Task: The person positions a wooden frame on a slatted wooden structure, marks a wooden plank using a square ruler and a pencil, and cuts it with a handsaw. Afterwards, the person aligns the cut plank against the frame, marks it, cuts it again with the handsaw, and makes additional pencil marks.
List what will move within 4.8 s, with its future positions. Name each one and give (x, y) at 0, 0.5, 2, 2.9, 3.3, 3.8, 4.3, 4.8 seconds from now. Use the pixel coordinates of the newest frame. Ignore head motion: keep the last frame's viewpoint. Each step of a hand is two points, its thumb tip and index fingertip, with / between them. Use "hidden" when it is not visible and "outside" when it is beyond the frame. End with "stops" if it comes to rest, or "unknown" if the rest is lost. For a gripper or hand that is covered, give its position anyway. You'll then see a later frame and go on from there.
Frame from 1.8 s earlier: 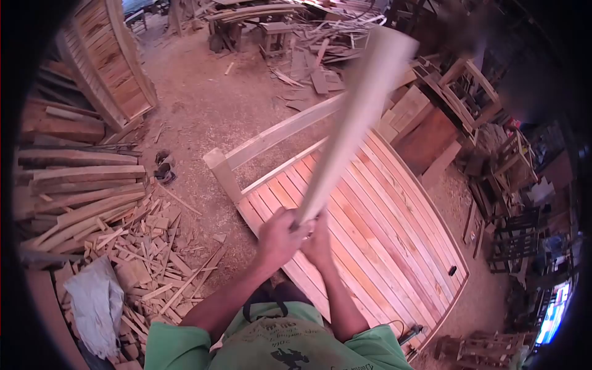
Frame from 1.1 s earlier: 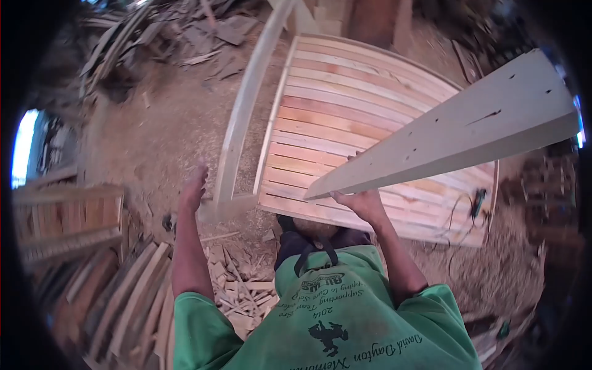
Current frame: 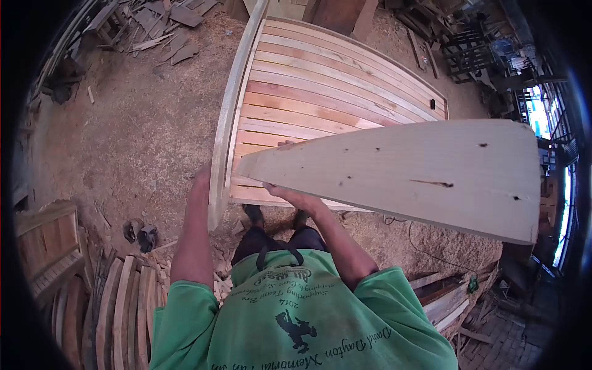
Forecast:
wide pale wooden plank: (379, 168) (360, 172) (235, 126) (277, 135) (318, 148) (255, 167) (241, 166) (241, 163)
long thin wooden strip: (231, 97) (238, 81) outside (243, 58) (249, 74) (250, 71) (224, 64) (235, 71)
left hand: (215, 160)/(221, 166) (218, 164)/(223, 168) (216, 165)/(220, 168) (221, 170)/(223, 171) (223, 168)/(225, 170) (232, 171)/(241, 179) (215, 164)/(224, 170) (222, 164)/(229, 170)
right hand: (267, 185)/(274, 166) (238, 193)/(240, 165) (225, 191)/(229, 143) (230, 181)/(224, 155) (223, 184)/(217, 159) (236, 177)/(244, 166) (228, 184)/(231, 180) (231, 183)/(230, 186)

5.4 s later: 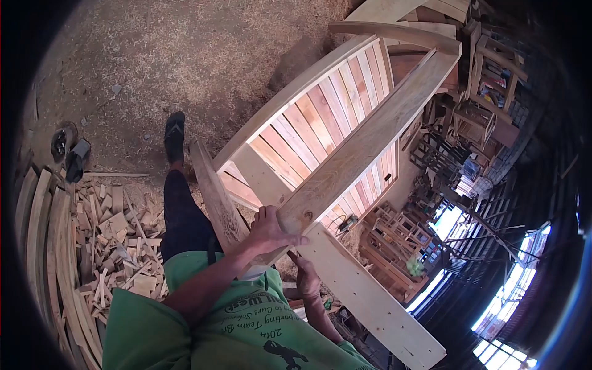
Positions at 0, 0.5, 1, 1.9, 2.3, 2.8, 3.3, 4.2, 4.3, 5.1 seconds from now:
wide pale wooden plank: (326, 252) (323, 253) (346, 253) (346, 233) (342, 233) (343, 232) (339, 229) (342, 229) (342, 227) (321, 224)
long thin wooden strip: (359, 128) (360, 126) (325, 99) (312, 86) (310, 87) (311, 86) (287, 95) (289, 90) (296, 84) (310, 78)
left hand: (304, 244)/(273, 212) (286, 220)/(277, 209) (261, 182)/(257, 187) (249, 166)/(244, 172) (249, 167)/(245, 175) (249, 167)/(244, 175) (242, 151)/(239, 158) (237, 150)/(230, 150) (237, 148)/(234, 144) (309, 93)/(306, 76)
right hand: (301, 260)/(298, 246) (303, 259)/(298, 246) (343, 262)/(342, 250) (346, 239)/(341, 232) (344, 239)/(339, 232) (346, 239)/(339, 232) (344, 238)/(338, 232) (348, 236)/(340, 230) (348, 236)/(341, 230) (330, 245)/(326, 240)

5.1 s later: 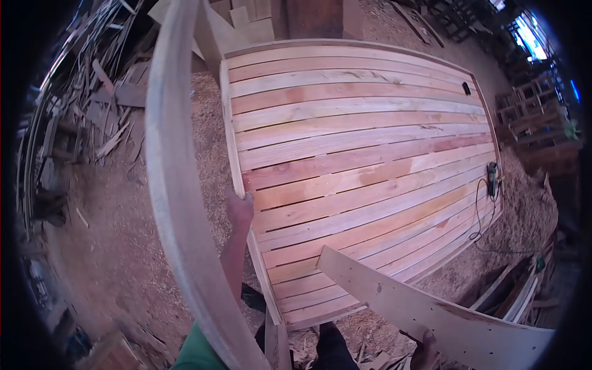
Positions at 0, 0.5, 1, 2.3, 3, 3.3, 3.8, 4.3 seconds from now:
wide pale wooden plank: (407, 307) (402, 308) (400, 305) (361, 367) outside outside outside outside
long thin wooden strip: (238, 180) (235, 181) (248, 221) stops
left hand: (251, 193)/(229, 187) (242, 184)/(232, 183) (250, 223)/(238, 223) (285, 307)/(272, 306) (276, 316)/(297, 322) (273, 313)/(296, 318) stops
right hand: (431, 331)/(430, 318) (427, 335)/(419, 328) (434, 333)/(433, 319) outside outside outside outside outside

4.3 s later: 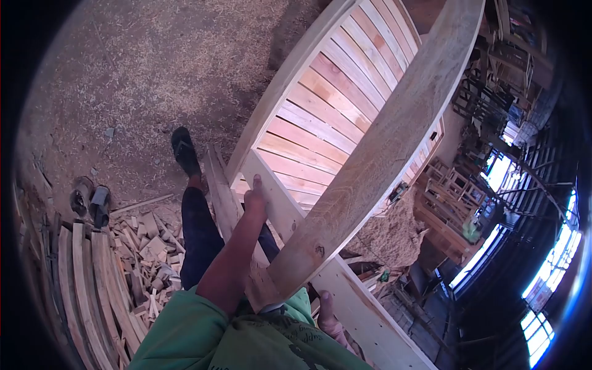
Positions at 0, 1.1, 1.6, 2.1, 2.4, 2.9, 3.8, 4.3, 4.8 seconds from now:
wide pale wooden plank: (331, 277) (341, 279) (316, 245) (293, 228) (293, 227) (289, 217) (293, 221) (295, 227) (338, 278)
yellow pencil: hidden hidden hidden (278, 205) (288, 213) (234, 185) (275, 214) hidden hidden
left hand: (257, 175)/(265, 190) (269, 202)/(291, 207) (272, 204)/(293, 211) (264, 202)/(286, 209) (268, 203)/(288, 211) (264, 201)/(287, 207) (268, 204)/(288, 211) (267, 201)/(287, 212) (268, 201)/(285, 206)
right hand: (327, 292)/(318, 283) outside/(267, 332) unknown

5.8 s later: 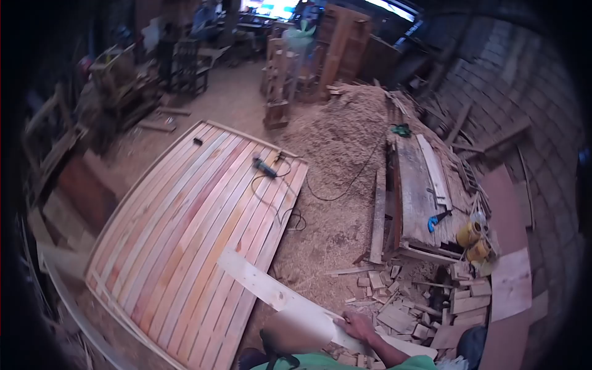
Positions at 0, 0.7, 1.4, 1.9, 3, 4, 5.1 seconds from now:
wide pale wooden plank: (310, 313) (401, 234) (410, 220) (406, 224) (399, 224) stops
yellow pencil: hidden hidden (420, 206) (412, 206) (386, 203) (412, 195) (426, 188)
metal try square: (438, 198) (438, 198) (438, 198) (438, 198) (417, 193) (420, 191) (427, 193)
left hand: (191, 331)/(185, 332) (317, 211)/(308, 214) (352, 165)/(344, 166) (412, 180)/(414, 181) (418, 193)/(423, 195) stops
right hand: (335, 322)/(343, 320) (415, 247)/(414, 253) (413, 205)/(417, 202) (404, 200)/(410, 202) (390, 204)/(386, 208) (412, 194)/(413, 197) (426, 185)/(427, 191)

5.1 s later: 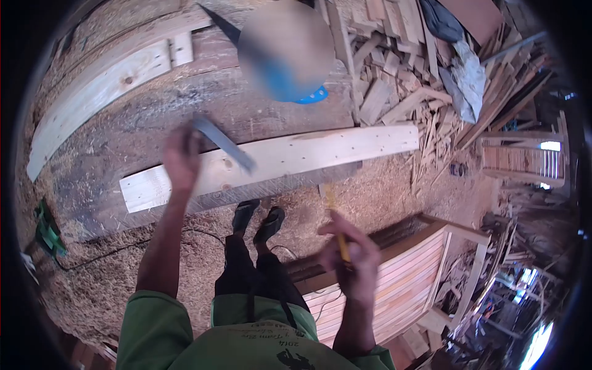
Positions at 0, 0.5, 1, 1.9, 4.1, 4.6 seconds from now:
wide pale wooden plank: (276, 158) (300, 136) (337, 121) hidden hidden hidden
yellow pencil: (339, 231) (487, 311) hidden hidden hidden hidden
metal try square: (222, 141) (281, 138) hidden hidden hidden hidden
left hand: (197, 136)/(193, 124) (345, 148)/(354, 131) (370, 144)/(373, 126) (360, 143)/(362, 119) unknown
right hand: (345, 244)/(338, 215) (492, 319)/(488, 305) (463, 274)/(464, 265) (346, 239)/(348, 241) unknown

